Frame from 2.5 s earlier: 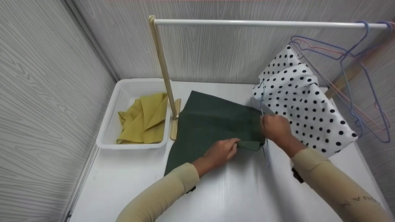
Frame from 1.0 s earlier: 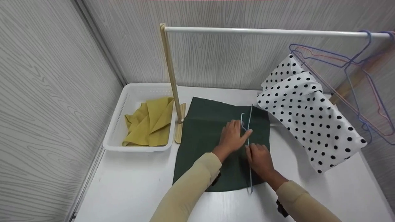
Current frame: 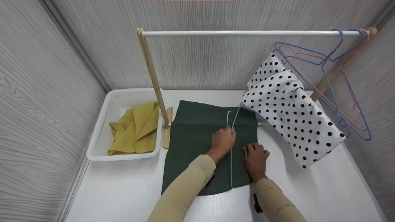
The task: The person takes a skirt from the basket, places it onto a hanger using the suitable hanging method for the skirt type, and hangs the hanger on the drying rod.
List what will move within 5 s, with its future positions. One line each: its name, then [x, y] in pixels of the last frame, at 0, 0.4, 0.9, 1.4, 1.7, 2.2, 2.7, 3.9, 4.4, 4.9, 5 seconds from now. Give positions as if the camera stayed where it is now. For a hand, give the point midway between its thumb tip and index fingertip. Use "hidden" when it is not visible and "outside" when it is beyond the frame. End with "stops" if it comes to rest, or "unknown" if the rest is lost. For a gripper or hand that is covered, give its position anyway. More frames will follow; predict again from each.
dark green skirt: [205, 146] [205, 146] [205, 146] [205, 146] [205, 146] [205, 146] [205, 146] [205, 146] [206, 147] [201, 139] [213, 135]
light blue wire hanger: [232, 139] [226, 137] [219, 136] [216, 138] [216, 135] [217, 141] [220, 140] [218, 138] [221, 137] [239, 110] [249, 106]
left hand: [230, 130] [225, 127] [218, 126] [215, 129] [213, 125] [215, 132] [220, 130] [194, 127] [155, 149] unknown
right hand: [244, 145] [243, 144] [243, 143] [244, 144] [244, 144] [245, 145] [247, 145] [214, 146] [219, 143] [239, 120] [244, 115]

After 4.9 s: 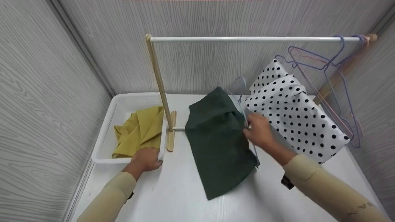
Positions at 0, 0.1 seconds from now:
dark green skirt: [219, 142] [231, 138]
light blue wire hanger: [244, 114] [254, 110]

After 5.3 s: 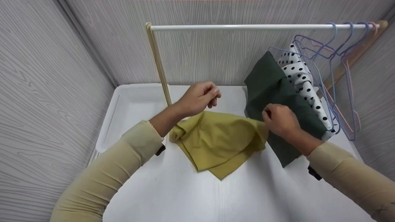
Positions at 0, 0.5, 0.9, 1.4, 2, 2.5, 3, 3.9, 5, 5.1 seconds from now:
mustard yellow skirt: [221, 141] [221, 137] [224, 133] [225, 133] [225, 133] [225, 133] [228, 142] [224, 144] [228, 129] [227, 127]
left hand: [216, 90] [195, 107] [192, 137] [194, 153] [195, 153] [196, 151] [206, 135] [223, 106] [212, 98] [210, 95]
right hand: [260, 111] [233, 137] [210, 155] [199, 158] [203, 154] [204, 153] [211, 135] [226, 98] [241, 84] [243, 82]

